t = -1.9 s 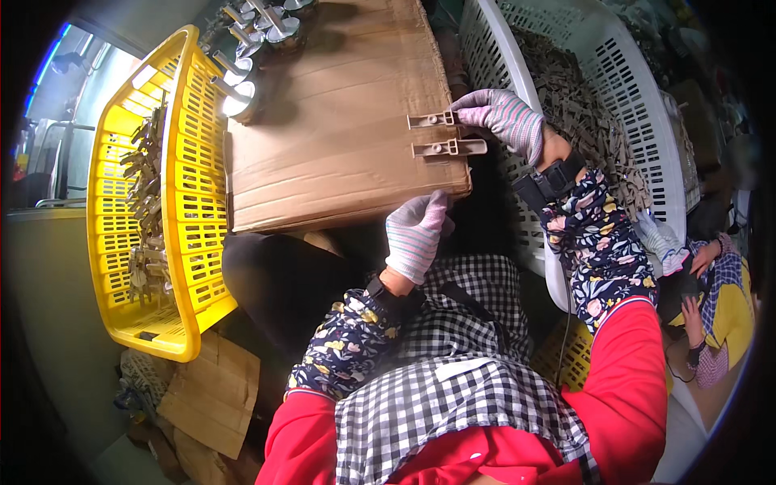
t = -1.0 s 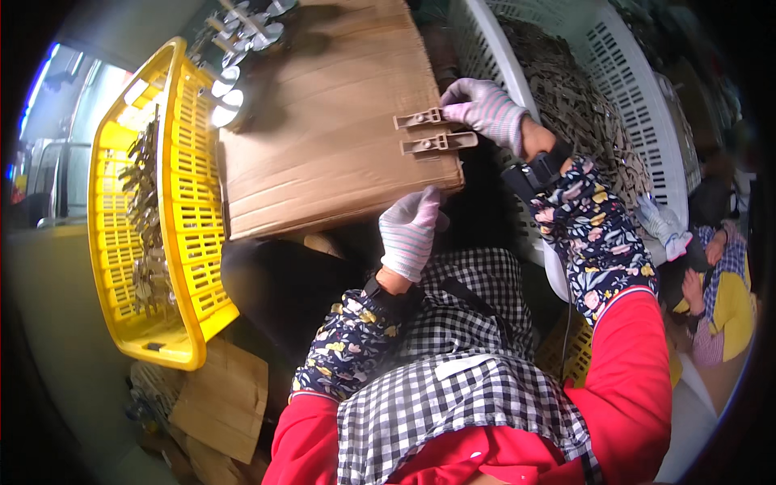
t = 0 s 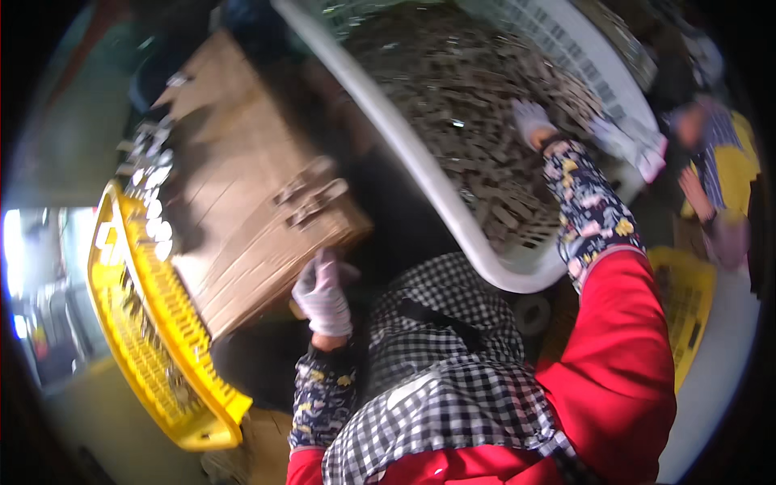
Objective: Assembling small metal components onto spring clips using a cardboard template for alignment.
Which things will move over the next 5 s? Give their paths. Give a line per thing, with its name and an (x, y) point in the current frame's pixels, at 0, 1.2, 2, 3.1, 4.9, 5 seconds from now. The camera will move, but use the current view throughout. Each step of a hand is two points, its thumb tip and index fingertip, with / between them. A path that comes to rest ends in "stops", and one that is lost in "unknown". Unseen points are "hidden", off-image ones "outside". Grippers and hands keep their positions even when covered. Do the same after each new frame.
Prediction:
left hand: (326, 250)/(341, 259) (337, 246)/(357, 248) (337, 247)/(355, 251) (316, 254)/(328, 254) (341, 251)/(358, 254) (341, 251)/(358, 255)
right hand: (517, 120)/(510, 102) (304, 144)/(302, 140) (304, 148)/(302, 145) (454, 167)/(463, 154) (293, 132)/(293, 129) (293, 132)/(294, 129)

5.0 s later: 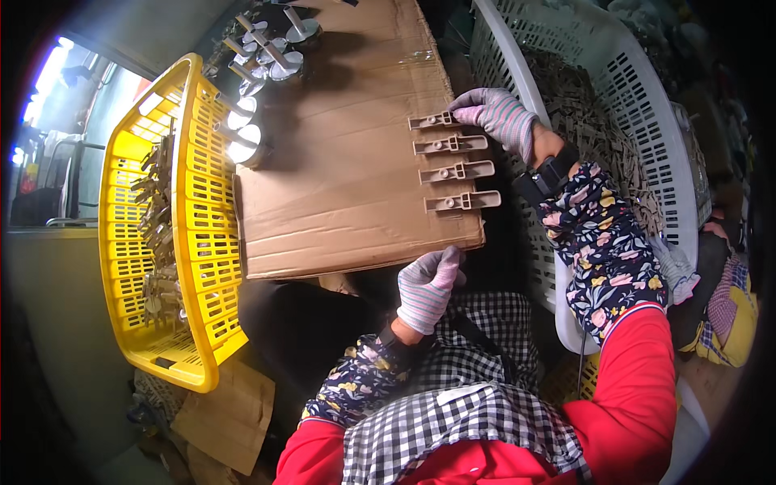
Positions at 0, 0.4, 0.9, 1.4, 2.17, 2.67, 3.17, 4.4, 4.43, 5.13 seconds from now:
left hand: (456, 251)/(461, 260) (445, 246)/(449, 251) (428, 242)/(432, 250) (442, 239)/(449, 249) (458, 251)/(464, 262) unknown
right hand: (454, 115)/(452, 112) (456, 105)/(463, 89) (550, 215)/(551, 201) (575, 211)/(578, 204) (458, 85)/(454, 82) (451, 91)/(450, 89) (450, 84)/(450, 82) (562, 87)/(560, 87) (585, 108)/(581, 106) (560, 212)/(564, 205)

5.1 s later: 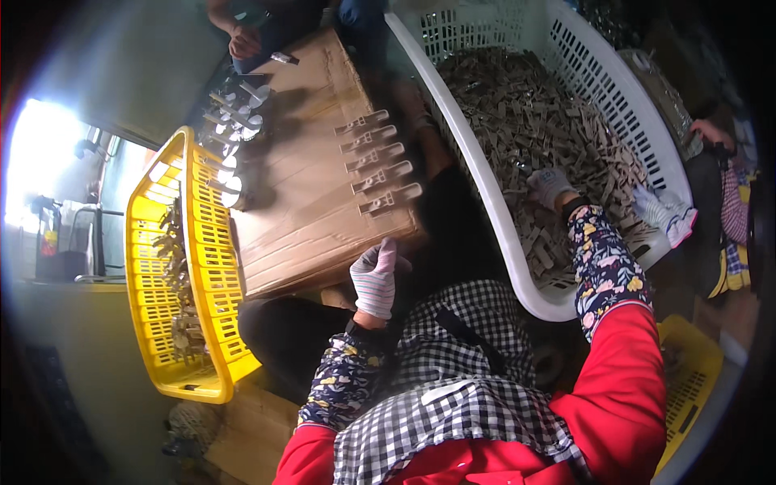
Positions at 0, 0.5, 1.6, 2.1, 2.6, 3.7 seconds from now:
beige plastic spring clip: hidden (408, 93) (371, 107) (369, 104) (366, 96) (368, 108)
left hand: (390, 240)/(401, 255) (406, 246)/(417, 254) (411, 254)/(423, 263) stops
right hand: (535, 196)/(538, 188) (426, 88)/(418, 82) (379, 101)/(377, 101) (380, 94)/(376, 92) (379, 86)/(374, 85) (377, 99)/(375, 98)

